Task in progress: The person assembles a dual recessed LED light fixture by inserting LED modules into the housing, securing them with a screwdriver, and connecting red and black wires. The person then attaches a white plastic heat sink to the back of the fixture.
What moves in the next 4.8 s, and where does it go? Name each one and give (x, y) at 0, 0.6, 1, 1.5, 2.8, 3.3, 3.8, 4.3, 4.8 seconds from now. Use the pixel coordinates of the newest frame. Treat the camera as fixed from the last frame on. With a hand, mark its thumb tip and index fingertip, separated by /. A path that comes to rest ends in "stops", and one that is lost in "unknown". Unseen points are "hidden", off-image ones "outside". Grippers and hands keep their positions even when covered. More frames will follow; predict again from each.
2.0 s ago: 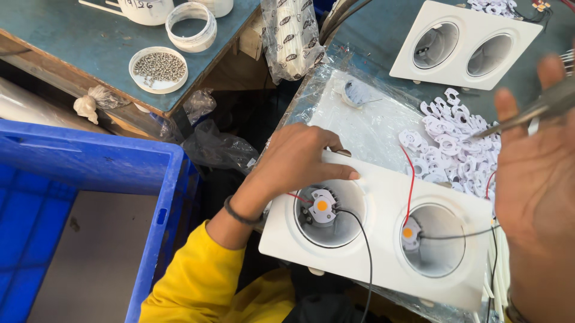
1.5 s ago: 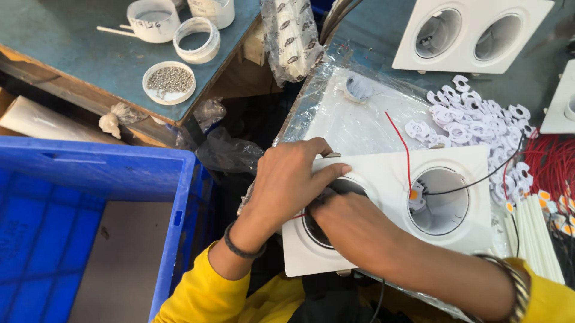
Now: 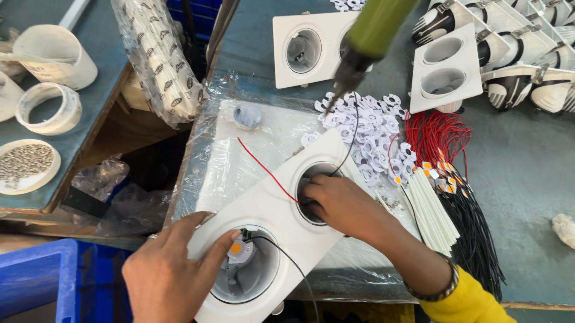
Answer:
white dual recessed light fixture: (274, 229) (277, 229) (283, 230) (282, 234) (285, 242) stops
red and black LED wire pair: (274, 178) (274, 178) (274, 178) (322, 182) (338, 206) (334, 204) (334, 206) (330, 207) (327, 210)
left hand: (233, 234)/(204, 216) (232, 234)/(203, 215) (235, 242)/(209, 224) (240, 247)/(213, 226) (228, 261)/(196, 237) (228, 261)/(198, 235) (225, 264)/(196, 237) (226, 262)/(196, 236) (227, 258)/(197, 234)
right hand: (313, 209)/(306, 195) (374, 235)/(379, 228) (354, 210)/(355, 199) (326, 203)/(324, 196) (315, 221)/(317, 215) (313, 222)/(315, 201) (313, 222)/(316, 201) (313, 224)/(313, 205) (311, 227)/(312, 215)

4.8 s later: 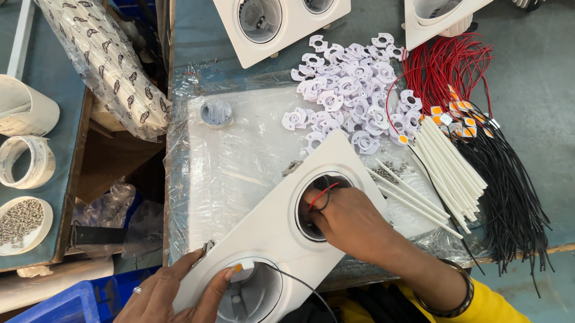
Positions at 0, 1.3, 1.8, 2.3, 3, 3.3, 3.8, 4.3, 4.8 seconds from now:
white dual recessed light fixture: (284, 242) (270, 222) (258, 206) (258, 206) (268, 228) (282, 251) (236, 235) (237, 227) (222, 248)
red and black LED wire pair: (292, 276) (292, 276) (292, 276) (292, 276) (292, 276) (292, 276) (265, 251) outside (262, 259)
red and black LED wire pair: (323, 194) (306, 175) (298, 159) (300, 259) (357, 255) (339, 250) stops
left hand: (228, 269)/(194, 251) (209, 235)/(185, 224) (202, 211)/(186, 204) (201, 213)/(183, 206) (206, 246)/(181, 227) (216, 285)/(183, 268) (202, 281)/(167, 259) (208, 286)/(183, 254) (204, 289)/(175, 256)
right hand: (312, 215)/(309, 202) (304, 206)/(305, 197) (331, 229)/(324, 221) (301, 295)/(306, 294) (353, 308)/(344, 298) outside (303, 289)/(296, 274) (249, 276)/(254, 267) (313, 269)/(281, 250)

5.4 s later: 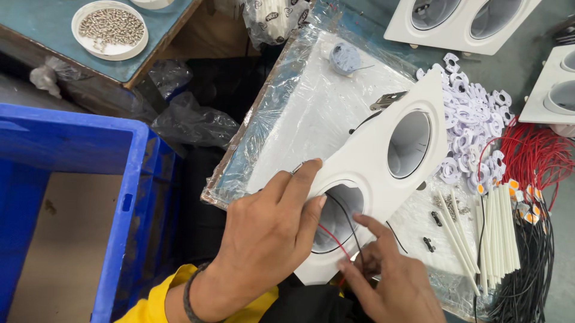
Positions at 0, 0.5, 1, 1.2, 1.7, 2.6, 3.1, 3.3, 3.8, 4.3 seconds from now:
white dual recessed light fixture: (376, 179) (369, 178) (366, 180) (365, 178) (361, 181) (370, 169) (371, 166) (371, 167) (366, 160) (354, 147)
red and black LED wire pair: (345, 240) (342, 243) (356, 239) (356, 241) (324, 211) (324, 221) (327, 225) (326, 226) (305, 216) (282, 186)
left hand: (320, 200)/(314, 161) (314, 196)/(307, 154) (310, 196)/(302, 154) (307, 193)/(298, 151) (305, 193)/(297, 151) (311, 195)/(304, 153) (314, 194)/(307, 154) (313, 193)/(305, 155) (298, 179)/(291, 141) (280, 147)/(271, 120)
right hand: (345, 265)/(363, 217) (341, 282)/(362, 223) (395, 280)/(389, 270) (399, 283)/(396, 272) (335, 231)/(331, 223) (319, 227)/(312, 212) (317, 228)/(314, 219) (313, 229)/(312, 216) (305, 219)/(307, 208) (319, 255)/(312, 252)

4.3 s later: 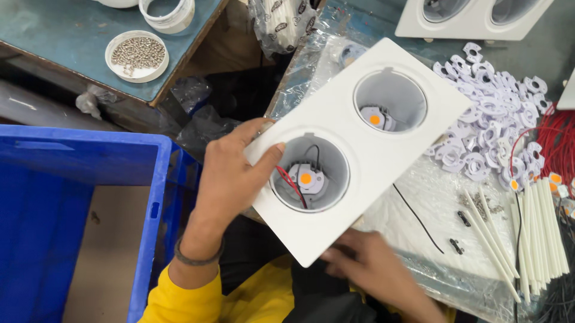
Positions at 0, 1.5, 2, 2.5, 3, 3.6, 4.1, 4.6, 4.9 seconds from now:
white dual recessed light fixture: (352, 142) (345, 129) (357, 143) (375, 152) (339, 124) (298, 119) stops
red and black LED wire pair: (293, 184) (290, 242) (276, 242) (294, 260) (312, 249) (306, 222) (300, 231) (317, 229) (348, 246)
left hand: (280, 146)/(272, 121) (268, 137)/(264, 123) (279, 148)/(268, 122) (306, 157)/(295, 120) (264, 147)/(267, 125) (311, 234)/(315, 236) (295, 222)/(299, 221) (321, 230)/(324, 233) (343, 240)/(349, 239)
right hand: (330, 251)/(325, 248) (285, 302)/(288, 293) (325, 230)/(320, 219) (326, 236)/(331, 214) (319, 212)/(309, 218) (326, 246)/(317, 249) (488, 195)/(488, 193) (511, 205)/(511, 200) (417, 270)/(416, 256)

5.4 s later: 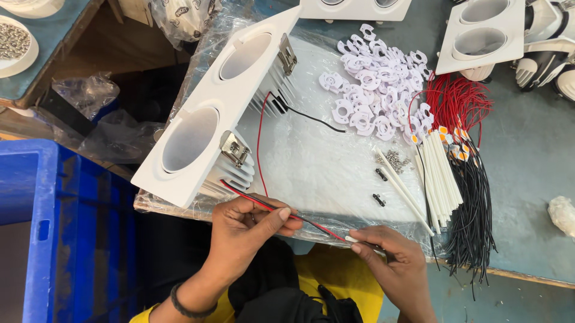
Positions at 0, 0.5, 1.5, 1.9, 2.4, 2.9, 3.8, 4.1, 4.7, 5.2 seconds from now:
white insulating sleeve tube: (354, 240) (351, 241) (330, 240) (307, 229) (329, 259) (251, 264) (251, 235) (263, 233) (271, 231) (272, 232)
red and black LED wire pair: (287, 214) (286, 214) (277, 210) (270, 205) (278, 215) (232, 198) hidden hidden hidden hidden
left hand: (283, 211)/(289, 208) (283, 211)/(289, 209) (283, 213)/(288, 210) (293, 219)/(297, 219) (262, 194)/(287, 203) (265, 299)/(258, 266) (299, 301)/(312, 295) (302, 294)/(311, 288) (313, 278)/(322, 260) (329, 269)/(304, 261)
right hand: (356, 248)/(354, 234) (353, 249)/(351, 235) (333, 247)/(332, 233) (316, 237)/(315, 227) (317, 243)/(306, 230) (236, 206)/(238, 196) (235, 203)/(244, 189) (236, 196)/(249, 189) (242, 206)/(255, 197) (236, 200)/(250, 197)

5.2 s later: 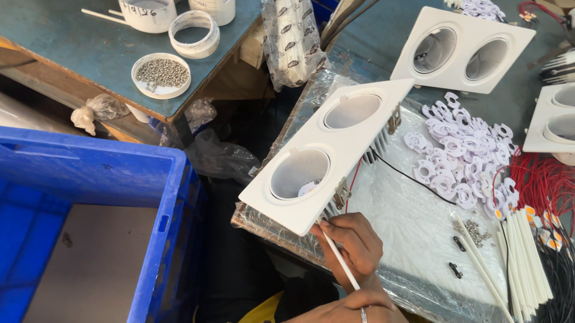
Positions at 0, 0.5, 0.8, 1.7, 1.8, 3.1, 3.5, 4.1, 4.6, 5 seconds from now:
white dual recessed light fixture: (328, 144) (328, 144) (331, 137) (374, 174) (373, 170) (328, 147) stops
white insulating sleeve tube: (342, 263) (340, 269) (344, 265) hidden hidden (350, 261) (368, 285) (366, 288) (362, 287) (350, 277)
left hand: (383, 313)/(356, 299) (303, 242)/(290, 206) (300, 164)/(284, 136) (318, 202)/(329, 162) (329, 203)/(333, 163) outside/(354, 307) outside/(370, 319) outside/(361, 316) outside/(360, 313) outside/(344, 318)
right hand: (309, 226)/(325, 226) (336, 232)/(345, 215) (342, 222)/(349, 201) (358, 286)/(354, 281) (355, 283)/(351, 283) (338, 284)/(340, 268) (332, 274)/(344, 265) (325, 259)/(337, 253) (322, 254)/(335, 246) (315, 232)/(328, 228)

